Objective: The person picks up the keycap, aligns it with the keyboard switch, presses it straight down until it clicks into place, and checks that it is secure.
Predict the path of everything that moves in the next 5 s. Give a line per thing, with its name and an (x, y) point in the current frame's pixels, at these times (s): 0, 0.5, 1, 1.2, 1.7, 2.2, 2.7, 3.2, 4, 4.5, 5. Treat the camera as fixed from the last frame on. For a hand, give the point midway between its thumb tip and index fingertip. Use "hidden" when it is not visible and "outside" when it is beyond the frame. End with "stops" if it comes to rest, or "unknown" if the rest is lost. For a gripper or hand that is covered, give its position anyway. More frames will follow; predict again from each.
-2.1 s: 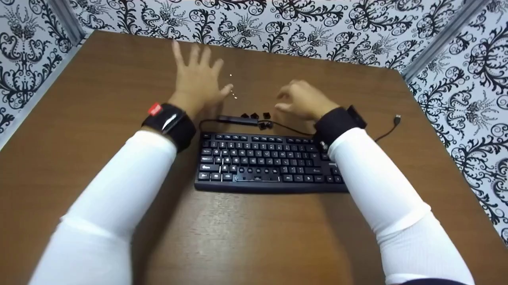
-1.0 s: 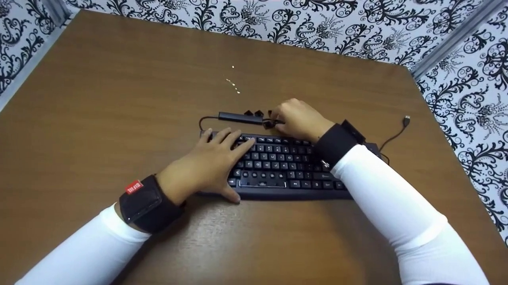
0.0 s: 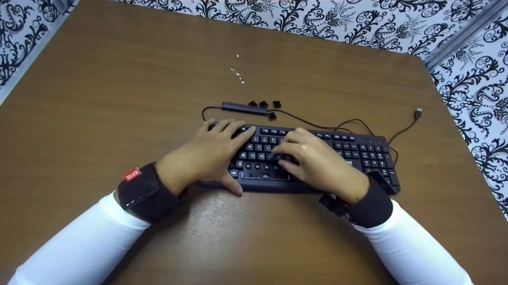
black keycap: (279, 158) (275, 166) stops
right hand: (277, 160) (274, 168) (276, 171) (276, 172) (275, 170) (275, 171) (274, 171) (293, 124) (280, 104) (277, 108) (285, 105)

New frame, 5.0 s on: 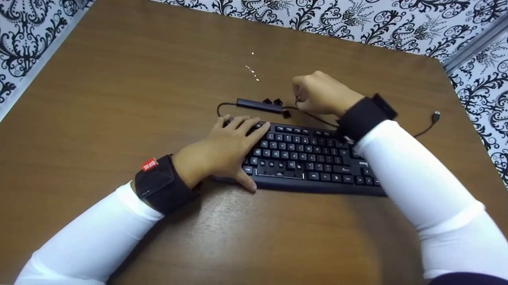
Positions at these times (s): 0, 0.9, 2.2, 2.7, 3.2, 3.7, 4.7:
black keycap: (298, 99) (309, 149) (306, 149) (302, 164) stops
right hand: (301, 103) (309, 152) (306, 153) (303, 168) (302, 170) (299, 169) (299, 157)

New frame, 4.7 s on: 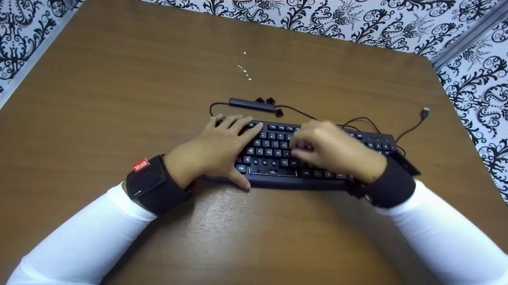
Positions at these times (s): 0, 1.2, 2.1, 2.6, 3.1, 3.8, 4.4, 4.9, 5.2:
black keycap: (279, 112) (278, 111) (279, 133) (281, 144) (283, 143) (281, 146) (279, 154) (276, 161) (276, 161)
right hand: (292, 155) (281, 116) (277, 138) (282, 149) (283, 148) (282, 149) (278, 157) (277, 165) (275, 165)

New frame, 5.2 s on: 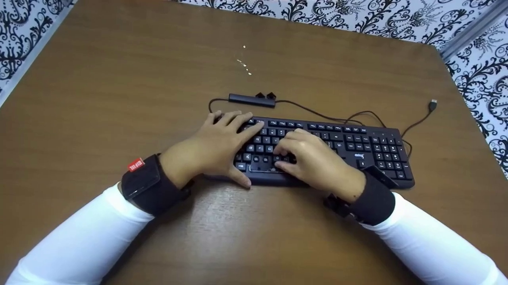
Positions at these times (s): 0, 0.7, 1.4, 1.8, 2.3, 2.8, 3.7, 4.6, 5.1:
right hand: (276, 162) (276, 163) (276, 162) (276, 161) (276, 161) (275, 161) (273, 162) (275, 163) (282, 119)

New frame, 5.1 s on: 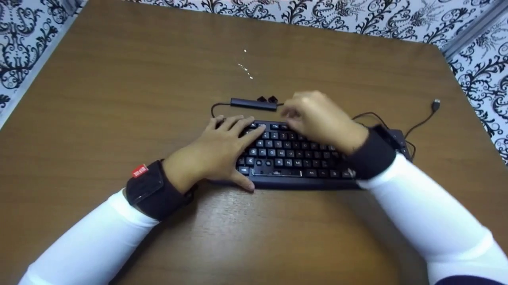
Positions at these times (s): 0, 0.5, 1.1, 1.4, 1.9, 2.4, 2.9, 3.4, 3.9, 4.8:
black keycap: (272, 100) (272, 100) (272, 100) (277, 100) (281, 129) (285, 147) (288, 147) (287, 148) (286, 149) (265, 165)
right hand: (284, 123) (275, 100) (277, 103) (279, 103) (281, 133) (285, 152) (290, 153) (287, 153) (285, 152) (267, 169)

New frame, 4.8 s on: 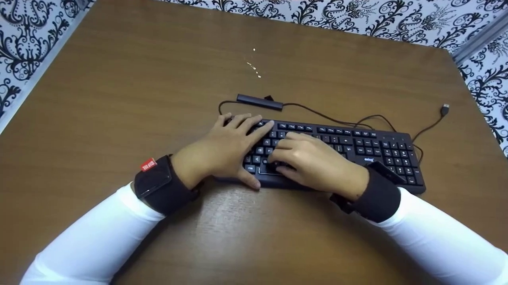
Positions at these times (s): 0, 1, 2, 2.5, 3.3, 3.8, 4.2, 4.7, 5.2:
right hand: (274, 169) (275, 166) (277, 163) (275, 165) (275, 164) (275, 165) (280, 120) (271, 98) (273, 100)

